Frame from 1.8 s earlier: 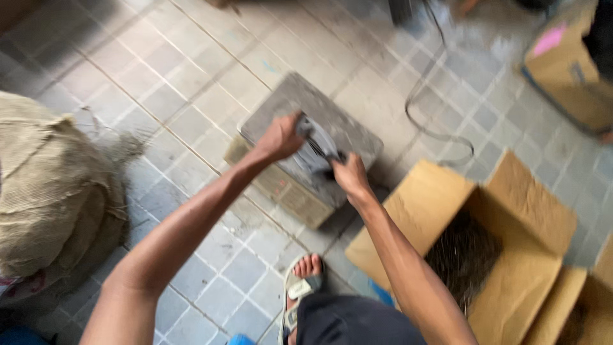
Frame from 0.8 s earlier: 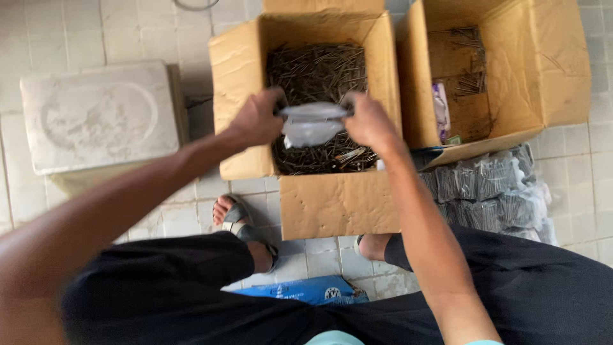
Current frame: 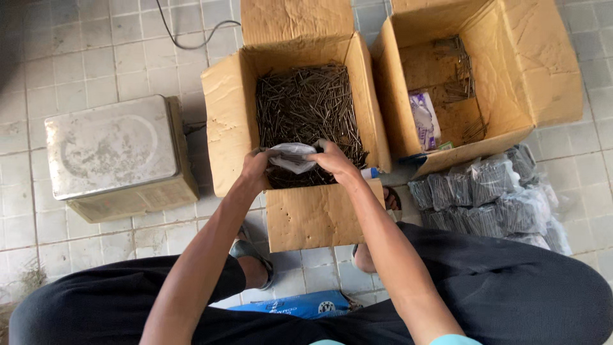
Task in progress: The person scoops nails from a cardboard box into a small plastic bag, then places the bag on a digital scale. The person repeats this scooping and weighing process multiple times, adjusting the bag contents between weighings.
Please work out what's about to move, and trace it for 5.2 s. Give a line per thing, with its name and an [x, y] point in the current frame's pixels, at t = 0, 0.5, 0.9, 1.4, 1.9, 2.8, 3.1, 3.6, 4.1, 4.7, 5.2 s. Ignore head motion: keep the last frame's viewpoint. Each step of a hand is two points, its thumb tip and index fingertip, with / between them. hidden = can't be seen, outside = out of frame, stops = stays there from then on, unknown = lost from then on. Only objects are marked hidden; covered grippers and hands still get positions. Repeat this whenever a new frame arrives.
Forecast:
small clear plastic bag of nails: [292, 158] [292, 156] [294, 152] [295, 154] [299, 141] [304, 134] stops
left hand: [281, 154]/[275, 153] [277, 152]/[272, 144] [268, 146]/[270, 136] [274, 141]/[273, 137] [277, 128]/[276, 115] [280, 120]/[278, 114] [288, 124]/[284, 120] [279, 125]/[274, 118] [268, 127]/[267, 127] [270, 129]/[269, 128] [275, 129]/[272, 128]
right hand: [304, 159]/[308, 156] [315, 157]/[312, 151] [317, 151]/[311, 147] [318, 149]/[311, 148] [325, 136]/[316, 135] [328, 128]/[326, 123] [324, 116]/[321, 114] [326, 132]/[322, 125] [340, 131]/[337, 126] [324, 154]/[325, 157] [333, 107]/[335, 100]

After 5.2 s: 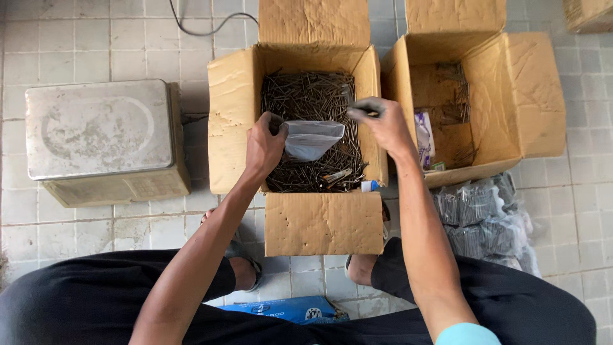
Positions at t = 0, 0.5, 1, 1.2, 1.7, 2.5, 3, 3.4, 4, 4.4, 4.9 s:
left hand: [287, 131]/[284, 129] [286, 130]/[286, 130] [285, 131]/[286, 130] [284, 132]/[285, 130] [286, 124]/[287, 122] [291, 137]/[288, 137] [285, 135]/[285, 129] [287, 131]/[284, 124] [272, 121]/[275, 112] [310, 159]/[299, 130] [309, 145]/[300, 142]
right hand: [349, 117]/[351, 110] [319, 136]/[309, 130] [320, 139]/[314, 128] [320, 132]/[336, 111] [345, 127]/[340, 123] [336, 143]/[335, 138] [341, 138]/[340, 130] [334, 127]/[334, 124] [347, 100]/[347, 95] [313, 159]/[323, 130] [311, 146]/[321, 127]

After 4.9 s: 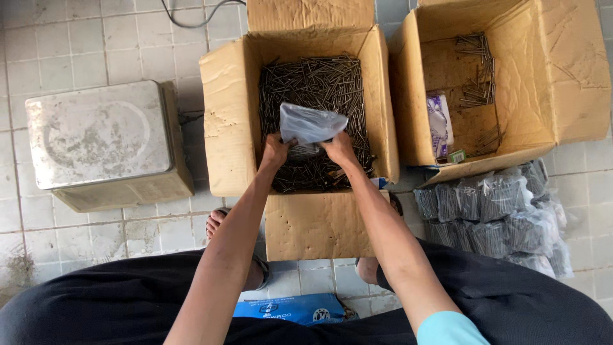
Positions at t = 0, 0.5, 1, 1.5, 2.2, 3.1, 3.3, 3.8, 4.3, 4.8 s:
small clear plastic bag of nails: [308, 128] [310, 117] [314, 129] [316, 129] [316, 136] [306, 141] [306, 142] [307, 139] [302, 131] [302, 135]
left hand: [309, 137]/[299, 134] [311, 143]/[299, 131] [309, 155]/[294, 136] [311, 147]/[302, 137] [281, 136]/[294, 121] [294, 136]/[289, 110] [295, 139]/[285, 110] [302, 124]/[304, 121] [294, 132]/[290, 109] [293, 129]/[290, 110]
right hand: [308, 140]/[319, 118] [311, 136]/[319, 125] [316, 154]/[324, 135] [311, 151]/[321, 124] [352, 100]/[347, 117] [310, 139]/[314, 124] [310, 134]/[315, 127] [311, 143]/[316, 130] [308, 140]/[316, 116] [305, 135]/[318, 122]

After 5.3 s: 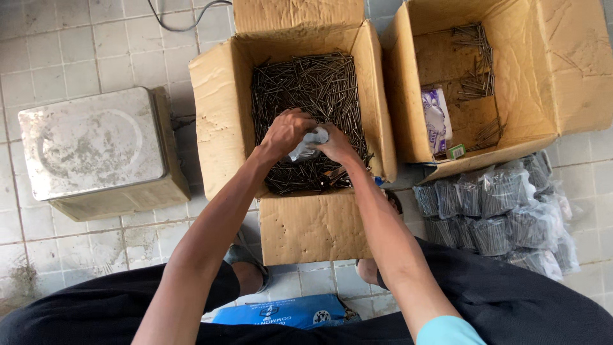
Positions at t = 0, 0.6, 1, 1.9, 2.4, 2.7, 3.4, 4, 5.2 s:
left hand: [314, 132]/[320, 132] [286, 131]/[275, 114] [296, 142]/[287, 140] [291, 152]/[282, 132] [336, 136]/[340, 125] [331, 132]/[339, 109] [323, 137]/[327, 109] [311, 124]/[319, 108] [303, 141]/[297, 134]
right hand: [299, 148]/[306, 133] [307, 141]/[312, 132] [309, 141]/[316, 131] [313, 141]/[319, 144] [313, 143]/[319, 135] [310, 146]/[317, 137] [309, 130]/[317, 127] [317, 136]/[329, 107] [313, 148]/[320, 147]

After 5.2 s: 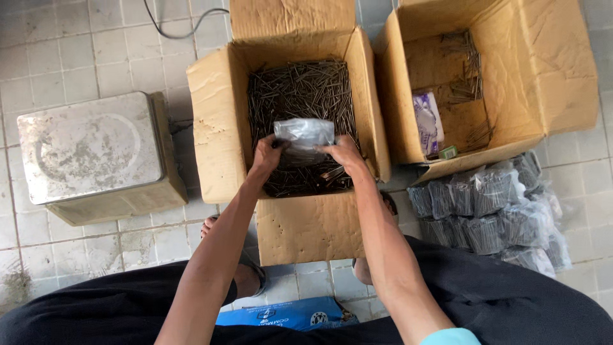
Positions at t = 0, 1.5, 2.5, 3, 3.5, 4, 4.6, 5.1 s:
left hand: [298, 143]/[293, 136] [295, 150]/[292, 104] [303, 133]/[313, 128] [302, 135]/[308, 130] [300, 130]/[310, 123] [297, 133]/[303, 134] [296, 135]/[289, 143] [315, 151]/[280, 102]
right hand: [308, 149]/[315, 148] [311, 145]/[315, 134] [307, 146]/[305, 137] [296, 148]/[301, 131] [309, 140]/[309, 128] [306, 145]/[310, 134] [301, 149]/[304, 142] [309, 140]/[308, 133]

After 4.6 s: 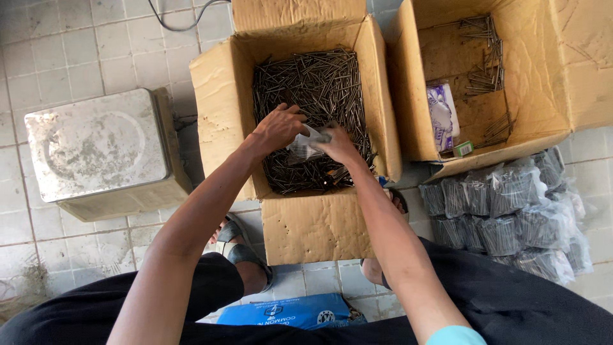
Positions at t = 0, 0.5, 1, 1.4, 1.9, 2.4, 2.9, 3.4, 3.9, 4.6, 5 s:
left hand: [303, 132]/[296, 140] [322, 149]/[286, 97] [304, 135]/[290, 119] [312, 159]/[314, 137] [313, 141]/[315, 122] [314, 132]/[314, 124] [312, 136]/[316, 126] [309, 136]/[314, 130] [305, 139]/[314, 135] [306, 147]/[312, 145] [303, 151]/[313, 148]
right hand: [309, 147]/[312, 139] [317, 137]/[316, 130] [313, 142]/[316, 136] [315, 140]/[314, 135] [308, 149]/[312, 134] [322, 139]/[316, 132] [319, 138]/[311, 127] [319, 135]/[311, 129] [308, 141]/[309, 138] [316, 147]/[312, 139] [320, 157]/[315, 148]

